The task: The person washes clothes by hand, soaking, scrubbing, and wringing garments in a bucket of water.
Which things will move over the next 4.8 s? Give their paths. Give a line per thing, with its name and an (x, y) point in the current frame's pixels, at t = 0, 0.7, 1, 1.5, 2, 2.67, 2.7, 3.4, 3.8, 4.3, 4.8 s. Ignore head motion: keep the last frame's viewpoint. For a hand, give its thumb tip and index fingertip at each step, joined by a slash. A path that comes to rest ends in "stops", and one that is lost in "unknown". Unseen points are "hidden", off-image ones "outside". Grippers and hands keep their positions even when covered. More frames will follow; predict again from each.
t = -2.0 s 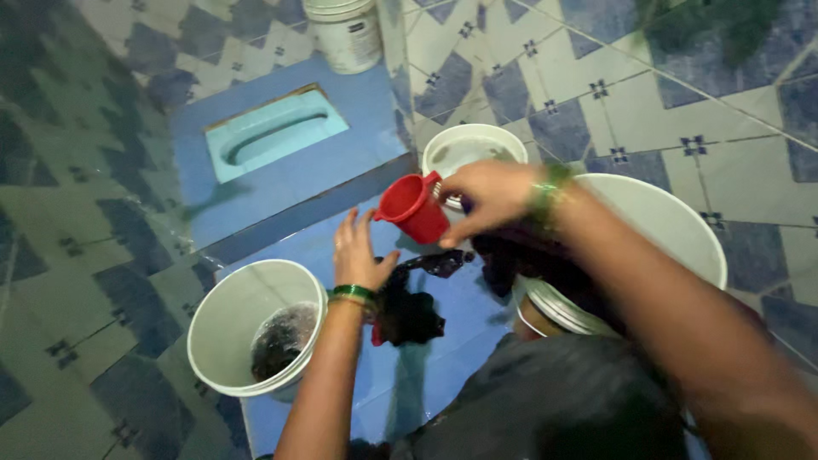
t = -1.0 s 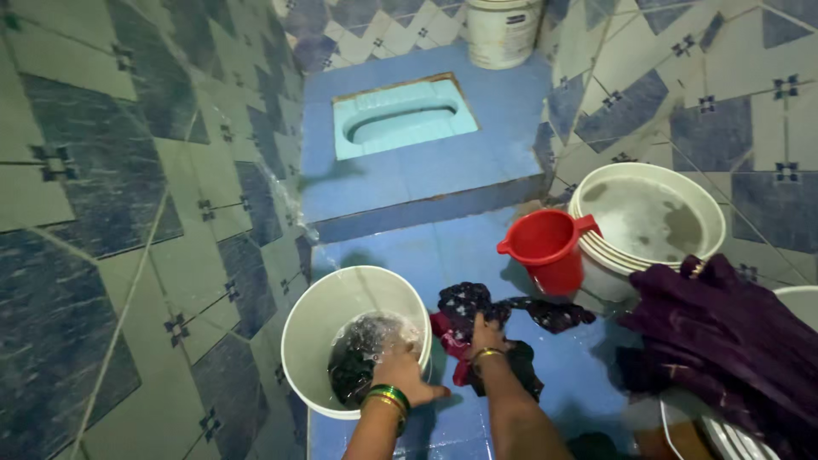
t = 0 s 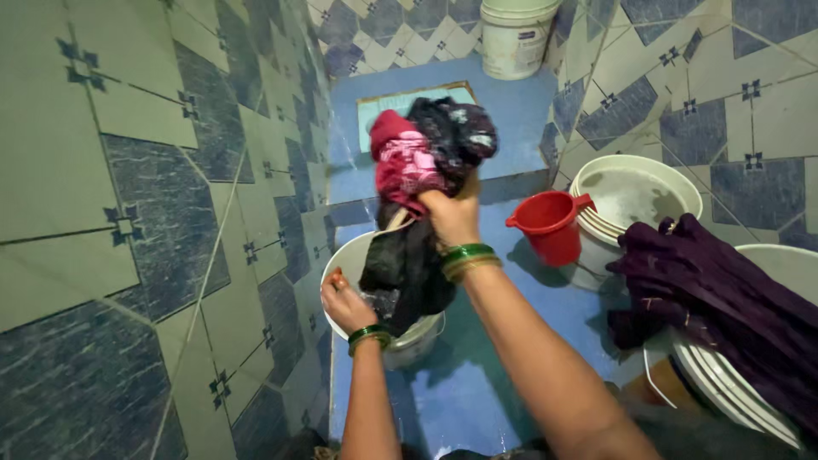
black floral garment: (454, 134) (375, 278) (374, 277) (371, 276) (382, 272) (382, 270) (382, 270) (369, 278) (364, 281) (399, 222) (358, 253)
crimson patterned garment: (404, 160) hidden hidden hidden hidden hidden hidden (397, 290) stops
black garment with beige trim: (406, 271) (398, 312) (400, 310) (395, 309) (391, 310) (396, 320) stops
left hand: (339, 277)/(338, 271) (379, 282)/(367, 269) (367, 285)/(362, 270) (368, 277)/(367, 266) (354, 277)/(349, 263) (360, 300)/(323, 265) (363, 302)/(323, 265) (345, 289)/(328, 266) (354, 280)/(326, 259) (385, 238)/(373, 218) (298, 240)/(315, 217)
right hand: (423, 191)/(444, 153) (402, 289)/(400, 265) (414, 267)/(408, 261) (412, 285)/(412, 283) (403, 306)/(411, 298) (388, 327)/(393, 312) (387, 327)/(393, 311) (398, 302)/(404, 278) (405, 306)/(389, 292) (408, 187)/(402, 170) (416, 232)/(376, 220)

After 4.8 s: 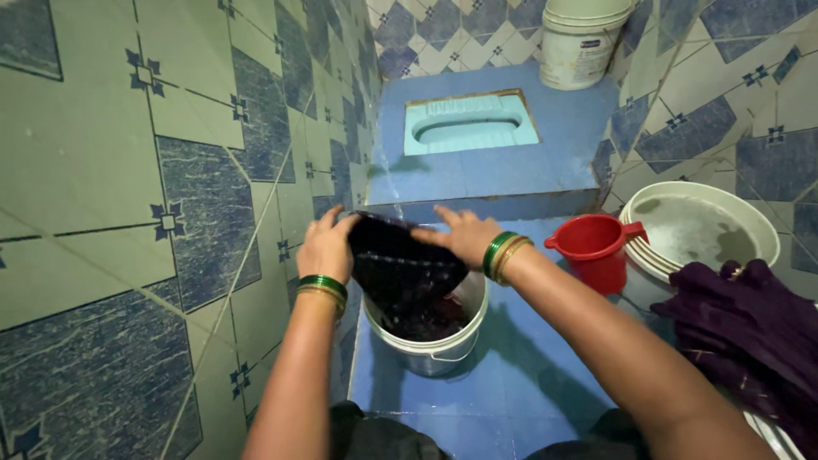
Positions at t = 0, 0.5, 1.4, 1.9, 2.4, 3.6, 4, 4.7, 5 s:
black floral garment: (403, 266) (417, 269) (419, 258) (415, 259) (414, 257) (458, 189) (498, 164) (418, 277) (447, 300)
left hand: (341, 238)/(360, 217) (346, 247)/(348, 230) (375, 229)/(367, 208) (372, 223)/(363, 210) (375, 223)/(361, 206) (493, 307)/(488, 269) (432, 269)/(426, 261) (403, 261)/(392, 232) (414, 296)/(410, 277)
right hand: (457, 241)/(418, 225) (482, 214)/(463, 218) (453, 204)/(441, 193) (446, 205)/(433, 194) (444, 205)/(432, 191) (444, 139)/(437, 110) (527, 104)/(538, 66) (421, 256)/(424, 236) (422, 314)/(427, 300)

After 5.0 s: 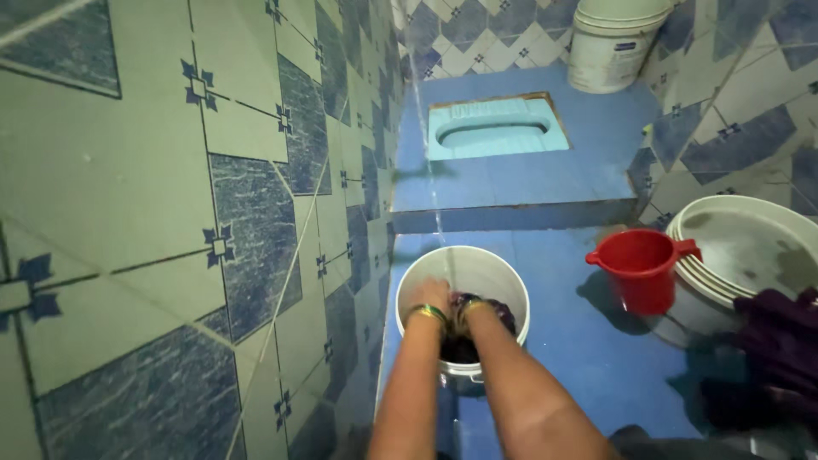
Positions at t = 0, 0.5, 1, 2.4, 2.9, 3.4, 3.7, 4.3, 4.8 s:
black floral garment: (479, 314) (471, 299) (463, 321) (510, 318) (634, 241) outside outside outside outside
left hand: (446, 310)/(441, 288) (444, 335)/(438, 308) (450, 333)/(446, 296) (463, 354)/(442, 330) (589, 335)/(597, 275) outside outside outside outside
right hand: (451, 327)/(455, 311) (454, 328)/(454, 320) (461, 301)/(464, 301) (508, 269)/(494, 233) (697, 216)/(697, 172) outside outside outside outside

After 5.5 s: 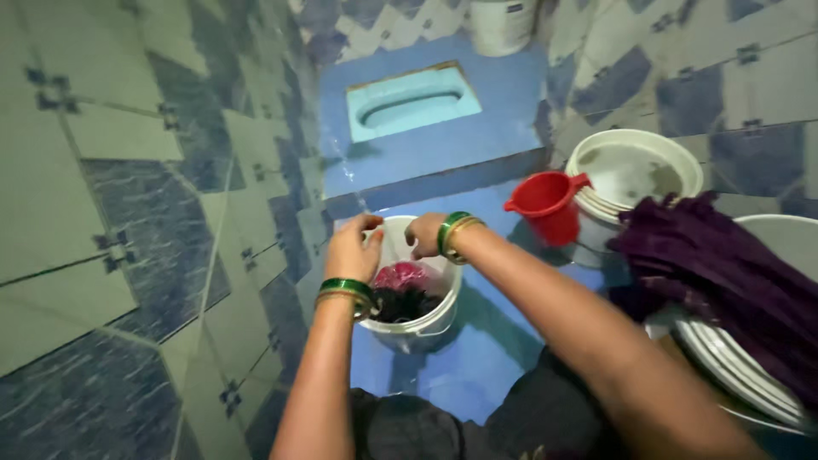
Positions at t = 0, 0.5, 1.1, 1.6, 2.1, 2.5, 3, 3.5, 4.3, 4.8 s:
crimson patterned garment: (405, 276) (390, 287) (411, 292) (387, 245) (375, 245) (364, 238) (358, 208) (355, 232) (382, 244) (390, 250)
left hand: (380, 230)/(379, 219) (359, 263)/(360, 249) (376, 278)/(368, 247) (370, 240)/(364, 222) (358, 225)/(360, 215) (328, 226)/(334, 226) (315, 232)/(374, 230) (337, 228)/(353, 215) (369, 218)/(373, 221) (369, 225)/(376, 224)
right hand: (412, 257)/(409, 240) (400, 295)/(398, 291) (408, 269)/(402, 268) (370, 206)/(368, 201) (386, 219)/(377, 209) (379, 221)/(370, 212) (383, 151)/(371, 157) (339, 241)/(350, 200) (369, 205)/(378, 210) (371, 203)/(384, 216)

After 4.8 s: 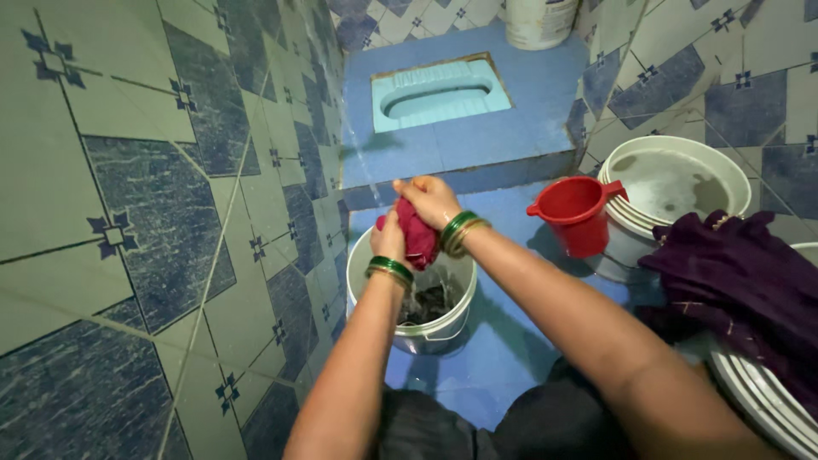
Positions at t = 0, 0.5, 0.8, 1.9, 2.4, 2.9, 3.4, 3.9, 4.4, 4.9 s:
crimson patterned garment: (414, 233) (460, 178) (644, 131) outside outside outside hidden hidden hidden hidden
black garment with beige trim: (426, 304) (426, 304) (426, 304) (426, 304) (426, 304) (426, 304) (426, 304) (426, 304) (402, 310) (417, 308)
dark oval soap dish: hidden hidden hidden outside outside (670, 431) (528, 321) (539, 326) stops
left hand: (393, 205)/(400, 204) (437, 208)/(421, 200) (551, 187)/(538, 178) outside outside outside (493, 202)/(484, 180) (410, 233)/(404, 227) (367, 217)/(360, 209) (255, 126)/(237, 110)
right hand: (398, 182)/(409, 196) (479, 141)/(460, 108) (774, 55)/(770, 5) outside outside (668, 422)/(674, 423) (536, 334)/(529, 316) (498, 255)/(503, 244) (400, 305)/(398, 297) (434, 312)/(437, 301)

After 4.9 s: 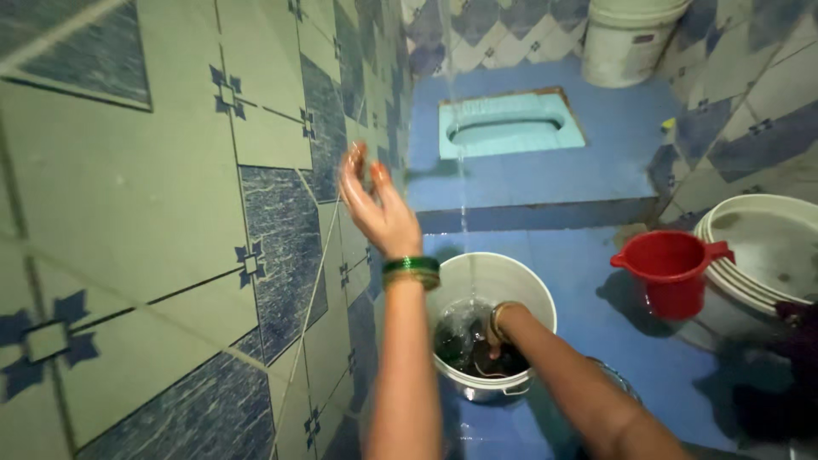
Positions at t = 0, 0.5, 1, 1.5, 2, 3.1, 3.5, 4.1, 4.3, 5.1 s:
black garment with beige trim: (483, 351) (538, 339) (530, 337) (474, 277) (524, 368) (527, 358) (549, 349) (544, 385) (559, 369) (527, 370)
left hand: (381, 165)/(363, 147) outside (446, 245)/(496, 251) (483, 265)/(491, 256) (494, 269)/(498, 278) (506, 286)/(492, 287) (499, 272)/(506, 279) (483, 266)/(537, 270) (458, 257)/(520, 258) (484, 272)/(497, 277)
right hand: (497, 357)/(499, 344) (525, 309)/(510, 279) (502, 277)/(491, 251) (476, 248)/(472, 244) (490, 254)/(485, 245) (616, 338)/(618, 349) (596, 332)/(609, 345) (510, 233)/(502, 222) (499, 259)/(502, 235) (502, 254)/(502, 271)

